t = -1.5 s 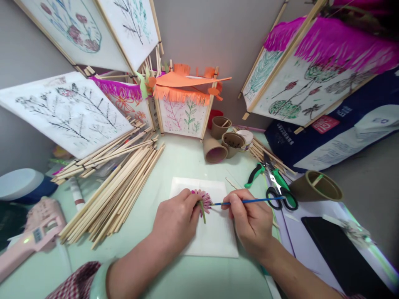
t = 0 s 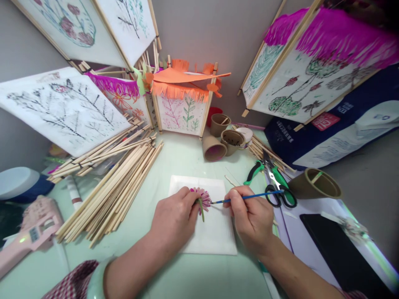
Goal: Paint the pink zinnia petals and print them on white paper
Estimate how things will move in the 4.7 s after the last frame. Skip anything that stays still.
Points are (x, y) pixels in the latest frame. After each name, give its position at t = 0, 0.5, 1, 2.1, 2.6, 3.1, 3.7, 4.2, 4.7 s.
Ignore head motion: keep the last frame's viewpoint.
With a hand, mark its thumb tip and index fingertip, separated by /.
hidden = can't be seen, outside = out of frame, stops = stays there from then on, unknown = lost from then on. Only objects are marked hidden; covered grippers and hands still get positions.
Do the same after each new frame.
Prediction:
thin blue paintbrush: (246, 197) (245, 198) (246, 198) (230, 155) (243, 150) (247, 192) (245, 195) (243, 195) (242, 197)
right hand: (235, 193)/(228, 207) (234, 194)/(227, 207) (235, 192)/(228, 207) (219, 151)/(216, 149) (231, 149)/(227, 155) (239, 189)/(230, 200) (234, 192)/(227, 206) stops

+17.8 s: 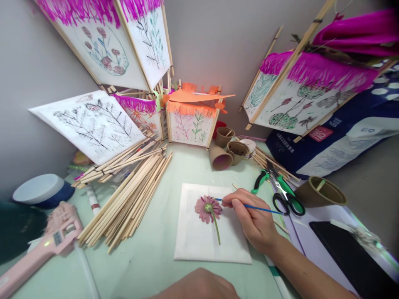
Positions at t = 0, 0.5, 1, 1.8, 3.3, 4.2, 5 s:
thin blue paintbrush: (248, 206) (249, 207) (249, 205) (260, 170) (248, 169) (237, 178) (235, 179)
right hand: (235, 201)/(225, 206) (236, 202)/(226, 205) (237, 200)/(226, 203) (250, 168)/(242, 169) (241, 166)/(234, 176) (230, 176)/(227, 186) (228, 177)/(224, 187)

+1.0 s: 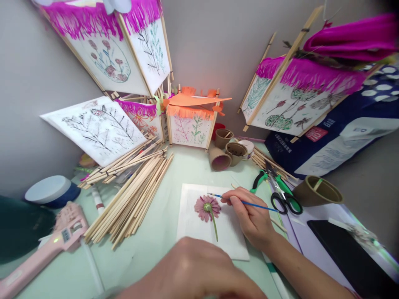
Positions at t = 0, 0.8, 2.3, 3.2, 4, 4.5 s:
thin blue paintbrush: (245, 203) (256, 170) (244, 168) (234, 178) stops
left hand: (237, 275)/(259, 290) (204, 212)/(213, 205) (205, 220)/(214, 207) (205, 219)/(213, 204) stops
right hand: (234, 199)/(224, 201) (246, 168)/(240, 169) (237, 166)/(232, 176) (228, 175)/(225, 185) stops

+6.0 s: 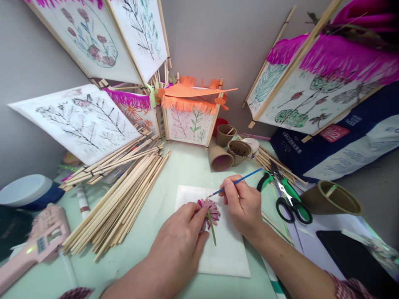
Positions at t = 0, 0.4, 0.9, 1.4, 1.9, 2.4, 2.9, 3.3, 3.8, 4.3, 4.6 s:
thin blue paintbrush: (234, 184) (232, 183) (230, 185) (230, 186) (236, 187) (235, 187) (233, 187) (234, 186) (237, 186) (243, 183) (244, 182)
left hand: (202, 229)/(211, 211) (201, 229)/(210, 211) (202, 229)/(210, 212) (202, 229)/(209, 213) (202, 229)/(210, 213) (202, 229)/(210, 213) (202, 229)/(210, 212) (202, 228)/(210, 211) (202, 228)/(210, 211) (202, 223)/(210, 208) (202, 218)/(213, 215)
right hand: (227, 180)/(222, 192) (224, 182)/(220, 193) (222, 183)/(218, 194) (222, 185)/(219, 197) (227, 185)/(222, 196) (226, 185)/(222, 196) (225, 185)/(220, 195) (225, 186)/(221, 196) (227, 184)/(222, 194) (235, 180)/(228, 190) (236, 180)/(229, 189)

